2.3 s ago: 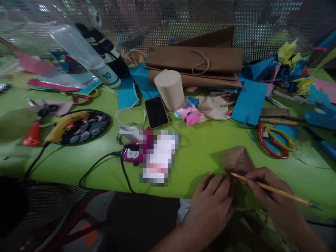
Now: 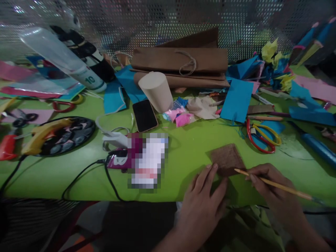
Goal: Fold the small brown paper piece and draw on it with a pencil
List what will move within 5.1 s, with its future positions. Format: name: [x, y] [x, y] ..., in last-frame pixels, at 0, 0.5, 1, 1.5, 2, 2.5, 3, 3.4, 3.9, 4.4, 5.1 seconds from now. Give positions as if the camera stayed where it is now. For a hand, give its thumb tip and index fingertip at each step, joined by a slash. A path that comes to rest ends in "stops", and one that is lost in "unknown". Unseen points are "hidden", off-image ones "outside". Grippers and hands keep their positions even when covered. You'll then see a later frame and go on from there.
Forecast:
small brown folded paper: [228, 160] [227, 160] [228, 161] [227, 160] [227, 160] [227, 160] [232, 163] [231, 164] [254, 130] [259, 116] [252, 127]
yellow pencil: [277, 185] [290, 186] [280, 188] [270, 191] [285, 188] [314, 187] [303, 152] [293, 146] hidden hidden hidden
left hand: [224, 196]/[226, 179] [223, 195]/[227, 179] [223, 196]/[226, 180] [223, 197]/[226, 180] [221, 195]/[226, 180] [219, 195]/[226, 181] [212, 161]/[211, 147] [216, 156]/[216, 157] [243, 120]/[230, 126] [241, 110]/[242, 117] [234, 129]/[241, 120]
right hand: [251, 175]/[250, 178] [261, 173]/[261, 174] unknown

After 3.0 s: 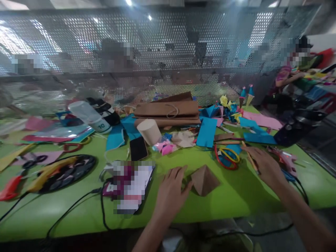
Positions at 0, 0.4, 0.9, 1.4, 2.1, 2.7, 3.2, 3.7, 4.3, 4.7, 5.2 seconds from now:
small brown folded paper: [204, 181] [203, 182] [207, 151] [212, 142] [210, 150] [207, 151] [201, 146] [208, 150] [211, 154] stops
left hand: [188, 181]/[187, 169] [192, 177]/[192, 178] [199, 145]/[194, 150] [199, 139]/[206, 143] [200, 152]/[202, 146] [202, 144]/[203, 145] [201, 145]/[196, 141] [201, 143]/[202, 144] [207, 151]/[207, 151] [208, 151]/[211, 149] [208, 151]/[213, 147]
right hand: [252, 158]/[241, 147] [250, 156]/[241, 147] [213, 152]/[211, 150] [220, 140]/[217, 143] [215, 148]/[216, 148] [213, 145]/[209, 141] [210, 153]/[208, 147] [211, 146]/[212, 143] stops

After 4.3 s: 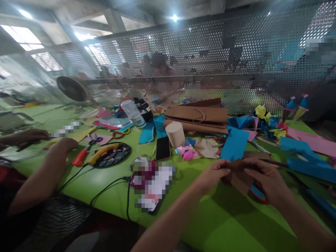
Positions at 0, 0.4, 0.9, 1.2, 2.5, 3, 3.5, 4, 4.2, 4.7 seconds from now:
small brown folded paper: [240, 176] [241, 178] [242, 179] [243, 180] [241, 180] [242, 177] [243, 175] [243, 176] [244, 178] [235, 169]
left hand: [236, 172]/[234, 170] [236, 171]/[240, 168] [237, 171]/[244, 167] [234, 171]/[243, 167] [237, 169]/[231, 177] [236, 172]/[235, 175] [232, 173]/[239, 167] [236, 167]/[232, 177] [238, 172]/[234, 178] [231, 162]/[225, 171]
right hand: [243, 168]/[241, 163] [243, 168]/[241, 164] [242, 168]/[242, 165] [245, 167]/[243, 168] [245, 168]/[242, 167] [243, 168]/[242, 162] [248, 164]/[248, 158] [247, 165]/[246, 159] [246, 167]/[244, 161] [246, 173]/[236, 167]

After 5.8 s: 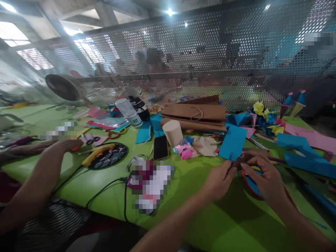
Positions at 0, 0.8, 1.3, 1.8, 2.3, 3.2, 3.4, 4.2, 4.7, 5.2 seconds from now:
left hand: [236, 169]/[235, 174] [233, 168]/[231, 175] [230, 161]/[230, 169] [234, 165]/[232, 163] [232, 164]/[231, 164] [229, 159]/[225, 161] [229, 158]/[224, 160] [224, 155]/[224, 160] [232, 161]/[228, 165] [242, 174]/[245, 168]
right hand: [243, 163]/[246, 168] [249, 158]/[250, 165] [251, 157]/[249, 159] [246, 160]/[242, 161] [245, 161]/[242, 165] [244, 165]/[244, 166] [245, 164]/[240, 161] [247, 161]/[242, 160] [248, 161]/[245, 167] [241, 170]/[238, 173]

